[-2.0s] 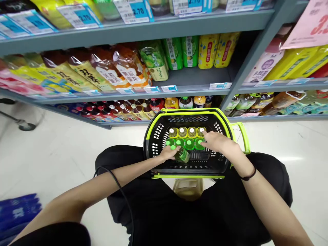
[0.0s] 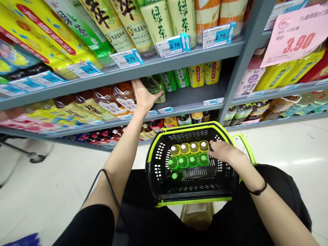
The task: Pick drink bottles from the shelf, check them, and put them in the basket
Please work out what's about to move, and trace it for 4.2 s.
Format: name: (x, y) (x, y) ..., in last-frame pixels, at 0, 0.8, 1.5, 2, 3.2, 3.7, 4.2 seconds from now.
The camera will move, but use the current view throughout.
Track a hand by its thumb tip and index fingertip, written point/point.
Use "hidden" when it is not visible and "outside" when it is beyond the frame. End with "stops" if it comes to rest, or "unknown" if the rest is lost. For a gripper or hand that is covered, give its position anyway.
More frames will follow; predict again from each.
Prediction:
green plum tea bottle: (155, 87) (161, 117) (168, 147) (177, 154) (167, 148) (164, 148) (163, 151)
right hand: (209, 152)/(211, 147) (205, 126)/(201, 130) (183, 144)/(173, 156) (189, 148)/(176, 159) (182, 148)/(176, 149) (187, 146)/(180, 147) (184, 149)/(172, 160)

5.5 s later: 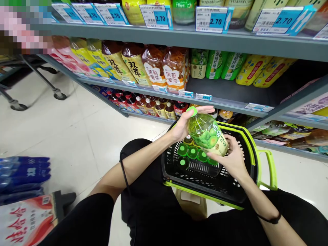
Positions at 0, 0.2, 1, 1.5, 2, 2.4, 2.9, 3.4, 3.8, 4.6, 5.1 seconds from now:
green plum tea bottle: (207, 133) (204, 136) (200, 142) (208, 164) (206, 168) (198, 166) stops
orange-striped jasmine honey tea bottle: (174, 70) (174, 70) (174, 70) (174, 70) (174, 70) (174, 70) (174, 70) (174, 70) (180, 70) (195, 108) (206, 136)
left hand: (193, 108)/(214, 109) (192, 106)/(212, 109) (202, 114)/(210, 119) (216, 163)/(213, 157) (208, 165)/(199, 168) (200, 170)/(195, 168) (202, 171)/(198, 168) (181, 69)/(167, 56) (189, 70)/(174, 53) unknown
right hand: (208, 153)/(221, 136) (212, 152)/(209, 142) (205, 160)/(204, 148) (216, 172)/(214, 161) (221, 161)/(223, 157) (221, 161)/(223, 157) (220, 161)/(222, 157) (219, 160)/(221, 157) (220, 160)/(221, 156) (227, 134)/(219, 133) (214, 148)/(204, 144)

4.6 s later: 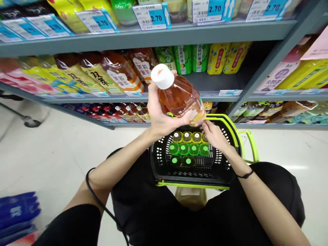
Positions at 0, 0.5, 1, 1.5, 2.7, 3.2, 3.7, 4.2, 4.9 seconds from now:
orange-striped jasmine honey tea bottle: (167, 106) (182, 130) (179, 136) (178, 140) (189, 136) (187, 137) (185, 130) (180, 133) (181, 133)
right hand: (204, 124)/(198, 125) (191, 139)/(184, 138) (179, 155)/(187, 139) (178, 160)/(188, 142) (199, 137)/(182, 149) (202, 140)/(187, 144) (189, 151)/(204, 125) (187, 153)/(191, 134) (187, 153)/(191, 134)

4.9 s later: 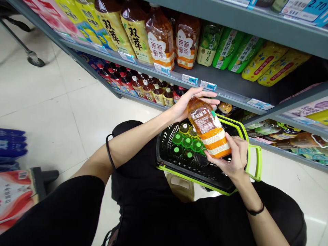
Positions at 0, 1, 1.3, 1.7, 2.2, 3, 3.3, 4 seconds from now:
orange-striped jasmine honey tea bottle: (209, 128) (215, 124) (217, 127) (217, 121) (231, 116) (226, 167) (209, 162) (206, 165)
left hand: (204, 85)/(217, 96) (206, 93)/(210, 100) (202, 109)/(207, 112) (200, 94)/(206, 101) (205, 85)/(213, 87) (227, 167)/(225, 161) (208, 165)/(208, 160) (212, 162)/(209, 158)
right hand: (207, 149)/(228, 133) (237, 135)/(214, 137) (233, 134)/(215, 140) (237, 129)/(219, 130) (240, 137)/(230, 137) (240, 147)/(244, 148) (239, 145)/(242, 146) (232, 149)/(232, 147)

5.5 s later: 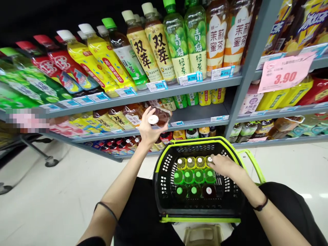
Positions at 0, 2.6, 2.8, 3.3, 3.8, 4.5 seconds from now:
orange-striped jasmine honey tea bottle: (159, 118) (184, 160) (188, 163) (201, 177) (191, 169) (188, 164)
left hand: (166, 123)/(155, 110) (179, 162)/(179, 145) (180, 159)/(179, 141) (183, 180)/(181, 145) (178, 175)/(184, 138) (168, 177)/(186, 143)
right hand: (210, 160)/(212, 160) (190, 157)/(182, 160) (195, 158)/(184, 163) (189, 178)/(190, 195) unknown

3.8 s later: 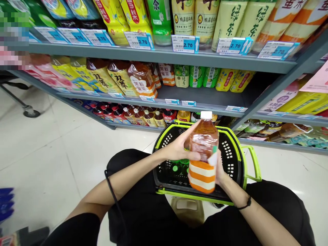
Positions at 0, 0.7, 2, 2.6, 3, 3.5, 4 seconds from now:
orange-striped jasmine honey tea bottle: (204, 154) (198, 149) (194, 139) (196, 141) (209, 136) (230, 169) (219, 170)
left hand: (199, 159)/(206, 121) (190, 160)/(209, 128) (180, 111)/(188, 115) (183, 118)/(195, 118) (194, 122)/(195, 119) (234, 165)/(223, 159) (224, 163)/(217, 165)

